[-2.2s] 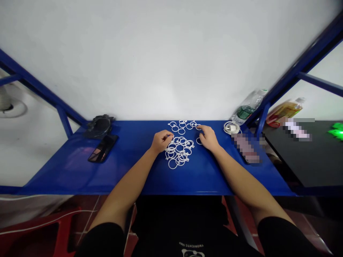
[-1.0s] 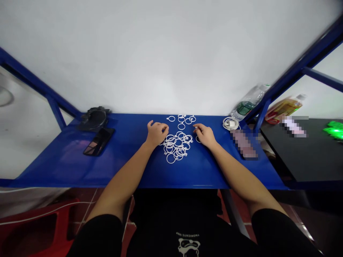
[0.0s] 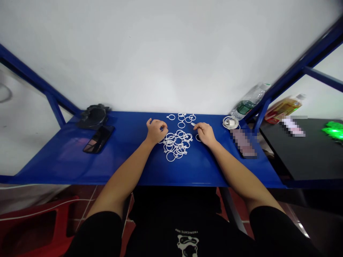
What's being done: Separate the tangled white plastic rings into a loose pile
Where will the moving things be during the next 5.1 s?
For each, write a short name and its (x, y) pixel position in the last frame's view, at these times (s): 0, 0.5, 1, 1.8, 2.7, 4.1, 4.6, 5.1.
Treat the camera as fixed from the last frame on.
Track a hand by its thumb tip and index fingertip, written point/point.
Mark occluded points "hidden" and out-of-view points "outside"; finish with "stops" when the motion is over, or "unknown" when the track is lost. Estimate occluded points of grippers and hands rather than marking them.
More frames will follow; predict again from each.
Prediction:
white plastic ring: (193, 125) (188, 131) hidden hidden hidden hidden hidden hidden
left hand: (165, 128)/(167, 129) (166, 129)/(168, 130) (167, 131)/(168, 132) (168, 132)/(169, 136) (166, 130)/(170, 131) (170, 127)/(173, 125) (167, 132)/(172, 128) (169, 132)/(170, 132)
right hand: (199, 129)/(193, 130) (194, 129)/(190, 125) (188, 131)/(188, 123) (193, 127)/(193, 127) (192, 129)/(193, 122) (198, 123)/(197, 124) (202, 123)/(199, 116) (199, 123)/(196, 121)

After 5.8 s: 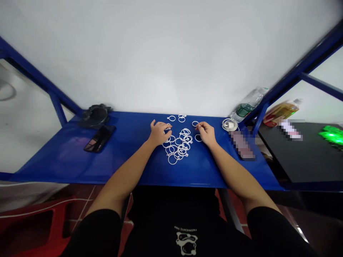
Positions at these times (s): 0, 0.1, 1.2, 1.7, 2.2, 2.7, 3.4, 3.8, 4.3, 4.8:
white plastic ring: (172, 118) (172, 118) (172, 118) (172, 118) (172, 118) (172, 118) (168, 120) (161, 118) (157, 119) (158, 122)
white plastic ring: (195, 124) (195, 124) (195, 124) (195, 124) (200, 120) (197, 117) (193, 118) (196, 119) stops
white plastic ring: (168, 128) (168, 127) (168, 128) (171, 130) (175, 135) hidden hidden hidden hidden hidden
left hand: (169, 130)/(172, 128) (169, 129)/(171, 128) (167, 130)/(171, 130) (167, 131)/(171, 134) (168, 128)/(171, 127) (169, 121)/(170, 119) (167, 119)/(167, 121) (165, 115)/(161, 115) (155, 113)/(154, 115) (156, 118)/(157, 117)
right hand: (199, 126)/(196, 126) (199, 126)/(196, 126) (188, 136)/(186, 122) (198, 127)/(196, 124) (199, 123)/(198, 124) (196, 125)/(197, 123) (198, 123)/(198, 123) (199, 123)/(199, 123) (198, 125)/(196, 124) (198, 126)/(193, 124)

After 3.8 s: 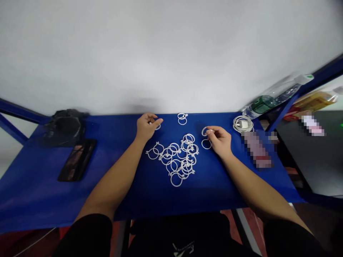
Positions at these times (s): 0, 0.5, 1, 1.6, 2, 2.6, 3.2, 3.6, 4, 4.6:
white plastic ring: (156, 126) (151, 130) (153, 133) (155, 136) (155, 135) (168, 152) hidden hidden hidden hidden
pair of white plastic rings: (182, 119) (182, 119) (182, 119) (182, 119) (182, 119) (183, 118) (202, 123) (207, 128) (202, 135) (193, 147)
white plastic ring: (206, 131) (206, 131) (204, 129) (197, 133) (193, 142) hidden hidden hidden hidden hidden
left hand: (162, 119)/(156, 119) (147, 122)/(147, 123) (150, 127)/(151, 125) (153, 131)/(155, 130) (151, 134)/(154, 132) (167, 149)/(172, 153) (172, 147)/(178, 145) (170, 145)/(178, 145) (168, 146)/(174, 150) (185, 157)/(186, 150)
right hand: (207, 131)/(207, 128) (207, 135)/(203, 132) (207, 135)/(200, 133) (206, 141)/(199, 133) (201, 144)/(193, 139) (188, 121)/(179, 116) (201, 128)/(201, 130) (209, 133)/(208, 133) (203, 139)/(202, 141) (190, 153)/(191, 153)

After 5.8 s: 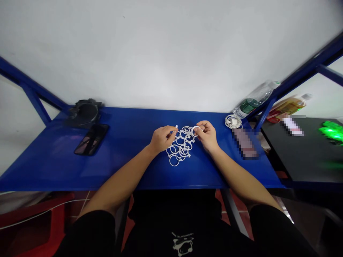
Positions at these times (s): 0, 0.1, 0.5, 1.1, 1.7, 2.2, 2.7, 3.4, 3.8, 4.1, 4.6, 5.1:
pile of white plastic rings: (180, 146) (180, 146) (180, 146) (180, 146) (180, 146) (180, 146) (180, 146) (180, 144) (179, 135) (180, 128) (181, 125) (180, 123)
pair of white plastic rings: (198, 130) (199, 129) (195, 128) (193, 131) (192, 131) (188, 131) hidden hidden hidden hidden hidden hidden
left hand: (175, 132)/(178, 131) (175, 131)/(178, 130) (175, 131)/(178, 129) (176, 133)/(180, 132) (174, 133)/(180, 133) (169, 132)/(176, 133) (173, 133)/(179, 132) (179, 159)/(180, 130) (182, 144)/(180, 126) (178, 134)/(176, 122) (180, 147)/(177, 146) (178, 140)/(178, 135)
right hand: (194, 128)/(197, 126) (194, 128)/(198, 127) (193, 128)/(191, 124) (196, 130)/(192, 129) (200, 132)/(194, 132) (193, 135)/(187, 129) (189, 136)/(184, 131) (184, 159)/(181, 129) (180, 145)/(180, 126) (184, 137)/(189, 116) (183, 147)/(181, 145) (183, 142)/(180, 136)

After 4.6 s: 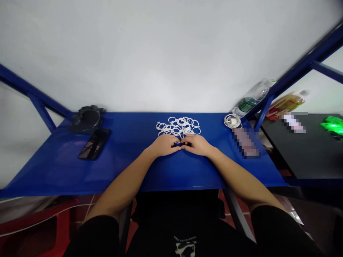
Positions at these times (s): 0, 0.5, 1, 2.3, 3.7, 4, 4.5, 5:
white plastic ring: hidden hidden hidden (165, 130) (180, 142) (180, 143) (177, 146) (175, 151)
left hand: (180, 148)/(177, 147) (178, 142)/(177, 137) (176, 137)/(175, 132) (168, 133)/(167, 134) (181, 140)/(181, 142) (181, 140)/(180, 143) (181, 146)/(180, 147) (177, 140)/(176, 135)
right hand: (183, 148)/(181, 146) (183, 144)/(180, 137) (184, 145)/(179, 138) (188, 137)/(186, 133) (183, 142)/(182, 142) (182, 141)/(183, 143) (181, 146)/(181, 145) (183, 143)/(180, 140)

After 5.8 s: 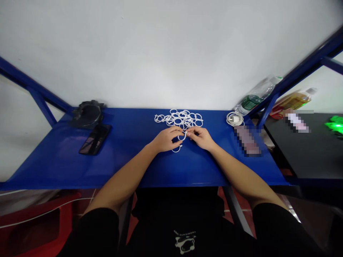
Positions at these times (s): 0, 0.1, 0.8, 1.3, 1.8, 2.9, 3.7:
white plastic ring: (176, 148) (176, 148) (176, 148) (175, 154) (176, 161) stops
white plastic ring: (182, 136) (183, 138) (179, 138) (178, 145) (174, 151) stops
white plastic ring: (199, 123) (199, 123) (199, 123) (199, 123) (199, 124) (178, 133) (180, 137)
left hand: (182, 141)/(184, 136) (184, 143)/(185, 133) (185, 143)/(185, 133) (184, 153)/(186, 143) (184, 144)/(175, 145) (183, 137)/(183, 136) (181, 138)/(179, 139)
right hand: (187, 134)/(186, 133) (186, 135)/(185, 135) (183, 141)/(181, 140) (204, 123)/(200, 119) (205, 125)/(200, 122) (182, 138)/(183, 135) (183, 140)/(183, 140)

